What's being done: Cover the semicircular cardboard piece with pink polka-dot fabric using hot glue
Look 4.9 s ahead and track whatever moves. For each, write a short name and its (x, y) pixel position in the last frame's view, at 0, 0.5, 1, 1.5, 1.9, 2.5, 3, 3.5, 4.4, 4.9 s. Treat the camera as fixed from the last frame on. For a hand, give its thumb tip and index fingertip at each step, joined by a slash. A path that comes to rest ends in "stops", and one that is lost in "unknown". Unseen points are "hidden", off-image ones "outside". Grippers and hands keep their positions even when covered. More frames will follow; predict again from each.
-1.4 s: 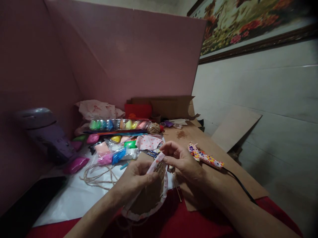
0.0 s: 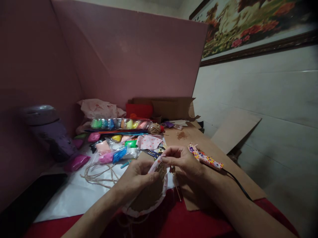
semicircular cardboard with pink fabric: (149, 189) (148, 191) (146, 192) (147, 193) (146, 190) (146, 190) (146, 184) (146, 185) (149, 180) (148, 184)
left hand: (160, 175)/(162, 176) (162, 172)/(163, 176) (158, 171)/(160, 177) (158, 171)/(162, 175) (157, 168)/(161, 167) (158, 170)/(163, 170) (157, 165)/(158, 165) (159, 166)/(159, 166) (155, 163)/(157, 156) (156, 164)/(156, 158)
right hand: (162, 159)/(162, 159) (163, 162)/(162, 164) (161, 163)/(157, 164) (163, 170)/(153, 164) (165, 167)/(153, 159) (164, 168)/(151, 160) (162, 161)/(161, 160) (163, 161)/(162, 165) (161, 154)/(163, 163) (158, 158)/(163, 166)

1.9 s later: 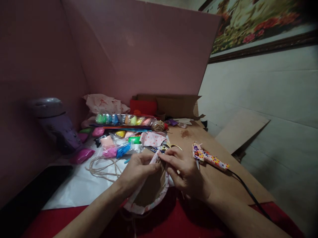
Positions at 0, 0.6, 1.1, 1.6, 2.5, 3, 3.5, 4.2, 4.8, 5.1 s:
semicircular cardboard with pink fabric: (150, 186) (151, 186) (150, 180) (150, 181) (153, 176) (152, 180) (154, 180) (153, 185) (151, 188) (152, 184)
left hand: (162, 165)/(165, 164) (163, 167)/(167, 167) (162, 162)/(163, 162) (163, 163)/(163, 163) (160, 160)/(162, 153) (161, 161)/(161, 155) (163, 162)/(163, 157) (164, 167)/(162, 164) (165, 169)/(162, 166) (163, 163)/(160, 161)
right hand: (169, 164)/(157, 155) (169, 165)/(156, 156) (167, 158)/(166, 157) (167, 158)/(166, 162) (166, 150)/(167, 160) (163, 155)/(167, 164) (169, 149)/(168, 162) (164, 155)/(165, 167) (162, 161)/(162, 169) (168, 155)/(168, 169)

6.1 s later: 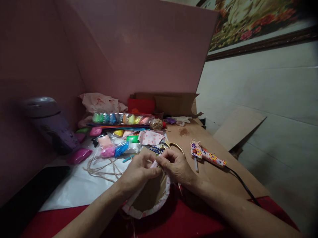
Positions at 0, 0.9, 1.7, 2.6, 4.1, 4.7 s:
semicircular cardboard with pink fabric: (150, 189) (150, 181) (149, 183) (150, 175) (146, 162) (144, 153)
left hand: (163, 169)/(160, 166) (161, 162)/(158, 161) (160, 162)/(158, 158) (154, 153)/(151, 151) (143, 145)/(137, 146) (155, 153)/(154, 155)
right hand: (157, 157)/(162, 163) (171, 146)/(169, 156) (176, 167)/(157, 157) (172, 146)/(172, 160) (165, 149)/(160, 167) (160, 151)/(161, 162)

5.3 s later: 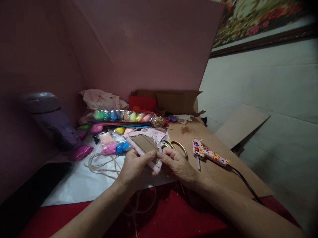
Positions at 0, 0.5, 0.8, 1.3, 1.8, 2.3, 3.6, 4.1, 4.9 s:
semicircular cardboard with pink fabric: (146, 149) (142, 146) (143, 146) (142, 146) (142, 148) (138, 150) (133, 145) (134, 145) (138, 151)
left hand: (158, 151)/(156, 152) (154, 146)/(154, 147) (157, 149)/(156, 152) (153, 147)/(152, 149) (155, 148)/(151, 149) (147, 149)/(147, 155) (145, 145)/(145, 155) (146, 145)/(145, 154) (145, 148)/(150, 153)
right hand: (158, 153)/(164, 161) (159, 154)/(161, 160) (159, 155)/(164, 161) (160, 152)/(161, 160) (155, 154)/(160, 161) (159, 153)/(158, 163) (158, 160)/(159, 166) (159, 160)/(159, 166) (161, 156)/(161, 155)

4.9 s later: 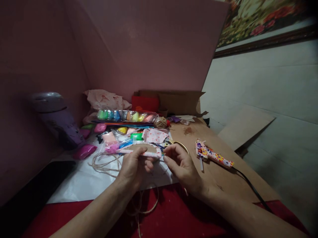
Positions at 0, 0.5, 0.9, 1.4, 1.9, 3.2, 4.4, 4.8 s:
semicircular cardboard with pink fabric: (141, 151) (144, 153) (142, 146) (161, 150) (160, 149) (161, 150) (158, 168) (159, 173)
left hand: (148, 148)/(153, 153) (151, 145)/(157, 154) (155, 149)/(156, 156) (152, 143)/(150, 147) (143, 139)/(145, 150) (150, 141)/(148, 147) (160, 156)/(159, 161) (163, 155)/(158, 167)
right hand: (164, 156)/(163, 155) (164, 159)/(157, 155) (170, 152)/(163, 144) (167, 148)/(169, 154) (168, 149)/(170, 153) (170, 150)/(171, 154) (166, 155)/(167, 160) (165, 156)/(164, 154)

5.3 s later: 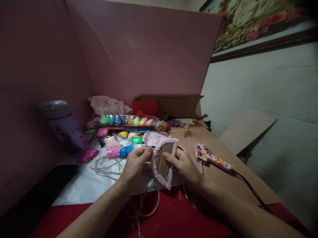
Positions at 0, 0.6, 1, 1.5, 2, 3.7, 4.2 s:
semicircular cardboard with pink fabric: (164, 163) (165, 167) (161, 175) (161, 181) (163, 188) (166, 182) (168, 171)
left hand: (155, 149)/(157, 155) (161, 155)/(157, 160) (156, 149)/(158, 157) (160, 154)/(158, 160) (159, 152)/(158, 161) (163, 159)/(164, 165) (159, 142)/(163, 130)
right hand: (164, 154)/(161, 156) (163, 159)/(161, 160) (159, 167)/(162, 170) (158, 172)/(162, 175) (157, 181)/(158, 182) (158, 168)/(157, 170) (163, 157)/(161, 161)

